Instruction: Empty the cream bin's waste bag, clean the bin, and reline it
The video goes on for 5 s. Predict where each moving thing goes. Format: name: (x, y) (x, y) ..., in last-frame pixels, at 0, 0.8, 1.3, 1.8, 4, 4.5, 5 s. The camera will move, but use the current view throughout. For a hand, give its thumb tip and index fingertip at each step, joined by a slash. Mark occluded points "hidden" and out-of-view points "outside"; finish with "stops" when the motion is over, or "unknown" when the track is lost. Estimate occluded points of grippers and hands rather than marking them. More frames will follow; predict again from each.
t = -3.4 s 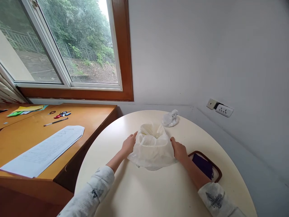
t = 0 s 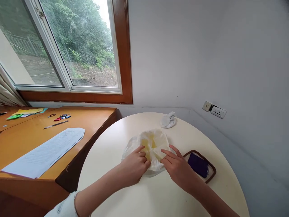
left hand: (142, 168)/(145, 173) (147, 147)/(148, 129) (137, 142)/(138, 140) (151, 152)/(142, 128) (149, 165)/(149, 171) (150, 164)/(150, 169) (147, 157)/(148, 161)
right hand: (169, 162)/(163, 167) (167, 160)/(163, 167) (166, 154)/(167, 158) (161, 153)/(162, 158) unknown

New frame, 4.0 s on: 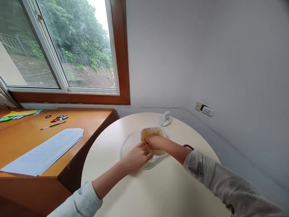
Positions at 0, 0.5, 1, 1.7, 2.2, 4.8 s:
small cream bin: (152, 145) (153, 143) (152, 142) (151, 138) (151, 138) (149, 140)
left hand: (147, 155)/(147, 161) (148, 154)/(148, 158) (145, 149)/(146, 153) (143, 150)/(145, 152) (143, 150)/(147, 151) (140, 148)/(148, 147)

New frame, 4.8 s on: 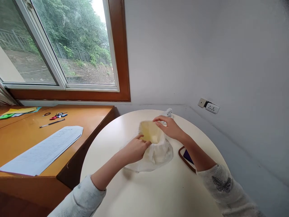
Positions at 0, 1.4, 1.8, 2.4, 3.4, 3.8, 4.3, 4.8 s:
small cream bin: (151, 142) (153, 136) stops
white plastic bin liner: (151, 151) (153, 145) (155, 145) (152, 144) stops
brown bin rim ring: (190, 159) (190, 159) (190, 159) (192, 152) (151, 116) stops
left hand: (141, 149)/(149, 148) (148, 149)/(136, 129) (146, 148)/(137, 130) (134, 136)/(133, 131) (143, 119)/(141, 111) (142, 120)/(141, 111) (142, 118)/(131, 106) (139, 116)/(137, 111)
right hand: (156, 122)/(151, 121) (174, 128)/(170, 121) (177, 133)/(174, 131) (195, 165)/(194, 166) (146, 129)/(147, 131) (154, 128)/(154, 130) (161, 125)/(158, 127) (164, 123)/(160, 121)

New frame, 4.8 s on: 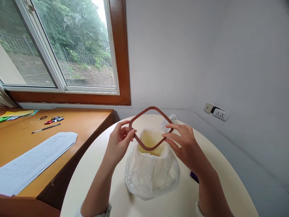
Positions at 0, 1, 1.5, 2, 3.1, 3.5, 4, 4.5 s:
brown bin rim ring: (151, 128) (154, 142) (153, 142) (153, 143) (153, 144) (153, 144) (154, 146) (154, 146)
left hand: (136, 130)/(134, 122) (143, 139)/(143, 137) (142, 139)/(144, 137) (141, 141)/(143, 137) (140, 144)/(145, 134) (139, 143)/(143, 134) (139, 145)/(143, 137) (139, 148)/(143, 139)
right hand: (169, 139)/(163, 137) (173, 142)/(164, 140) (171, 141)/(163, 140) (166, 145)/(162, 141) (164, 139)/(159, 131) (164, 139)/(159, 131) (164, 138)/(159, 132) (163, 140)/(158, 132)

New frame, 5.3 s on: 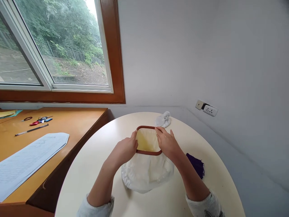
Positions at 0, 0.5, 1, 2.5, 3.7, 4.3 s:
small cream bin: (148, 155) (146, 157) (173, 131) (186, 135) stops
white plastic bin liner: (147, 165) (142, 168) (167, 137) (184, 141) stops
brown bin rim ring: (149, 140) (147, 142) (179, 119) (190, 123) stops
left hand: (136, 142)/(138, 137) (131, 137)/(132, 134) (128, 139)/(130, 135) (131, 143)/(132, 137) (117, 121)/(112, 97) unknown
right hand: (160, 134)/(155, 128) (151, 158)/(147, 155) (183, 131)/(181, 130) (161, 148)/(158, 138) (150, 166)/(146, 156) unknown

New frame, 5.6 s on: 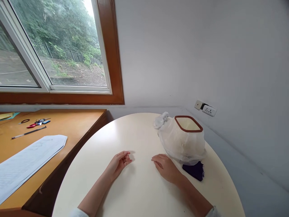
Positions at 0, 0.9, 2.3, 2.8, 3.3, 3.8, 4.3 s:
small cream bin: (185, 137) (183, 138) (136, 159) (134, 158) (136, 156) stops
white plastic bin liner: (182, 142) (179, 144) (135, 174) (133, 174) (136, 174) (140, 174) (142, 171)
brown bin rim ring: (189, 124) (187, 126) (137, 143) (135, 143) (137, 140) (136, 139) (165, 120)
left hand: (128, 153)/(129, 153) (125, 154)/(126, 154) (120, 153)/(119, 150) unknown
right hand: (157, 161)/(151, 162) (191, 133)/(185, 131) (145, 156)/(137, 157) (144, 156)/(142, 155) (141, 154)/(143, 153) (139, 157)/(142, 152) (167, 132)/(165, 132)

